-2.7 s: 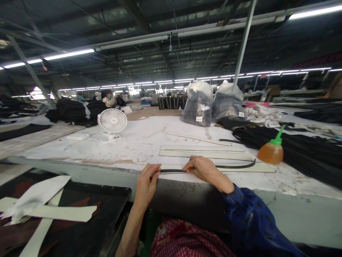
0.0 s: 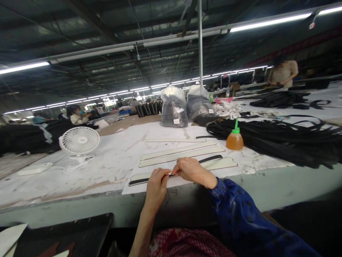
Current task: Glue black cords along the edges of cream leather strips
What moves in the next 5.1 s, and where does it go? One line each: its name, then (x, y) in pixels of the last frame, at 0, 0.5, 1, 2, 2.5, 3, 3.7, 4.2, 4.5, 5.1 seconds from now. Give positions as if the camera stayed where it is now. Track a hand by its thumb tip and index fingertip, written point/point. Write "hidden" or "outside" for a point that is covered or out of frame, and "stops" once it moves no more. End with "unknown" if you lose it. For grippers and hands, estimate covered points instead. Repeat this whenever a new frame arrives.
left hand: (167, 174)/(172, 174) (167, 175)/(177, 170) (166, 177)/(178, 173) (183, 171)/(190, 170) (180, 173)/(194, 171) (180, 173)/(195, 172) (181, 164)/(187, 160) (202, 171)/(214, 167) (202, 169)/(217, 166) (202, 170)/(217, 168)
right hand: (178, 171)/(172, 174) (195, 162)/(190, 164) (200, 167)/(195, 169) (216, 160)/(212, 160) (226, 162)/(222, 163) (226, 163)/(223, 164) (227, 165)/(223, 165) (232, 160)/(228, 161) (234, 160)/(231, 160) (234, 160)/(232, 158)

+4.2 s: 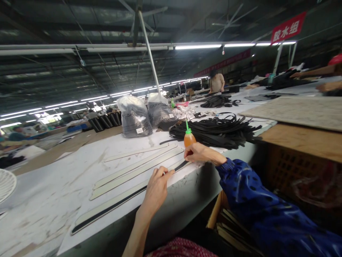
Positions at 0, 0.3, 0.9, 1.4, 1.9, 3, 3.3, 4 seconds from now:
black cord: (145, 188) (145, 189) (145, 188) (147, 187) (147, 185) (155, 192) (154, 192) (155, 189)
left hand: (164, 178)/(175, 170) (164, 177)/(177, 168) (164, 177)/(178, 169) (167, 178)/(179, 169) (123, 211)/(120, 194) (125, 220)/(126, 200) (129, 215)/(126, 196) (134, 209)/(136, 192)
right hand: (187, 159)/(185, 160) (189, 159)/(187, 159) (190, 157)/(188, 156) (180, 161)/(179, 159) (160, 192)/(152, 177) (162, 207)/(148, 180) (163, 194)/(158, 183) (143, 186)/(144, 188)

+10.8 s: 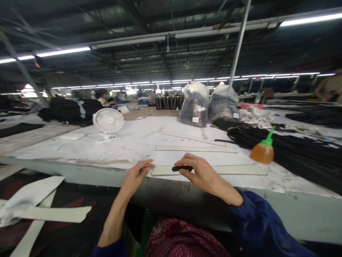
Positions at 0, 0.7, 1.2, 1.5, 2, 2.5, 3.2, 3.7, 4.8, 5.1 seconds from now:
black cord: (214, 187) (208, 185) (209, 186) (209, 186) (209, 186) (208, 187) (208, 181) (208, 182) (205, 168) (204, 171)
left hand: (151, 167)/(153, 166) (152, 170)/(154, 162) (152, 169)/(153, 162) (152, 169)/(154, 162) (148, 167)/(152, 161) (146, 176)/(154, 173) (146, 180)/(160, 172) (147, 181)/(160, 172) (165, 178)/(178, 172) (164, 178)/(178, 173)
right hand: (181, 170)/(173, 166) (158, 170)/(155, 170) (158, 170)/(154, 173) (158, 171)/(154, 173) (157, 170)/(155, 175) (157, 170)/(154, 174) (179, 169)/(172, 171) (180, 170)/(173, 173) (206, 166)/(199, 168) (207, 169)/(199, 171)

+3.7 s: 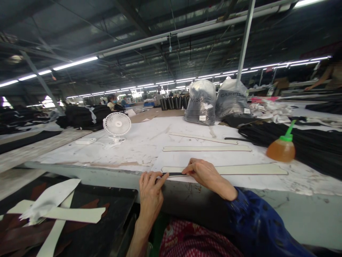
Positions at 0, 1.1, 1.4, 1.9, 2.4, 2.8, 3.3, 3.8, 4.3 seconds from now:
black cord: (221, 183) (217, 169) (216, 172) (213, 173) (213, 172) (214, 173) (216, 172) (211, 173) (209, 172)
left hand: (157, 182)/(169, 174) (174, 179)/(188, 172) (174, 179)/(188, 173) (186, 173)/(196, 166) (202, 174)/(214, 169) (201, 176)/(215, 173) (212, 172)/(223, 170) (233, 170)/(245, 167) (230, 172)/(248, 172)
right hand: (190, 171)/(182, 174) (218, 166)/(210, 168) (219, 169)/(210, 171) (219, 170)/(210, 172) (246, 164)/(238, 164) (248, 170)/(240, 168) (248, 171)/(239, 169) (268, 166)/(258, 164) (280, 165)/(274, 165)

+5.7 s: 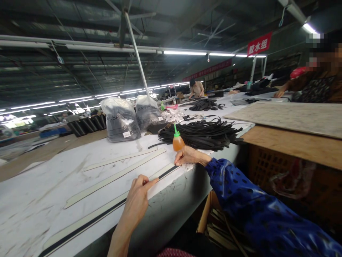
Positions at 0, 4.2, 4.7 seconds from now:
black cord: hidden (205, 138) (212, 122)
right hand: (177, 164)/(176, 164) (205, 140)/(206, 140) (212, 114)/(210, 111)

